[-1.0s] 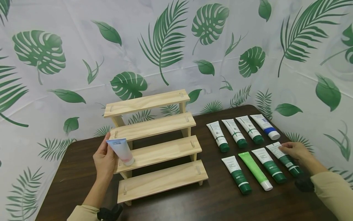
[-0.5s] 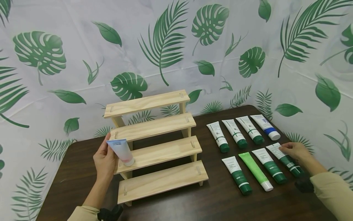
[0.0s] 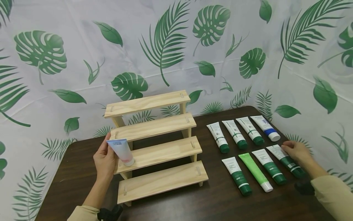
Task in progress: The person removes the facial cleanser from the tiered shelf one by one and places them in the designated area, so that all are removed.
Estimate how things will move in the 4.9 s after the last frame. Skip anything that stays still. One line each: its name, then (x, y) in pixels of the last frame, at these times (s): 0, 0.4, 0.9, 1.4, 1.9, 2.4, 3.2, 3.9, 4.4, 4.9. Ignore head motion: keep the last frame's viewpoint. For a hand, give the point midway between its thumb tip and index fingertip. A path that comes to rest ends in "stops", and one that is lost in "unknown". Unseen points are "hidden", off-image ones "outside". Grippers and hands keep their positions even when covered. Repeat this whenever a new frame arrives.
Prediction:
right hand: (286, 145) (272, 129) (240, 118) (201, 118) (171, 124) (146, 135) (128, 142) stops

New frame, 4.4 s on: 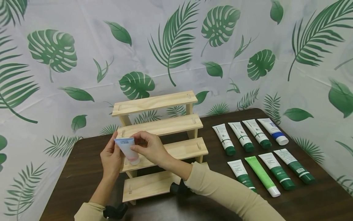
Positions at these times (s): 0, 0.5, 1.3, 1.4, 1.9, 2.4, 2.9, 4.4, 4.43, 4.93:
pale blue and pink cleanser tube: (129, 150) (129, 150) (146, 147) (148, 147) (165, 144) (187, 137) (211, 134) (255, 137) (255, 137) (268, 139)
right hand: (132, 143) (134, 143) (151, 139) (154, 138) (171, 134) (193, 127) (218, 123) (259, 125) (260, 125) (270, 126)

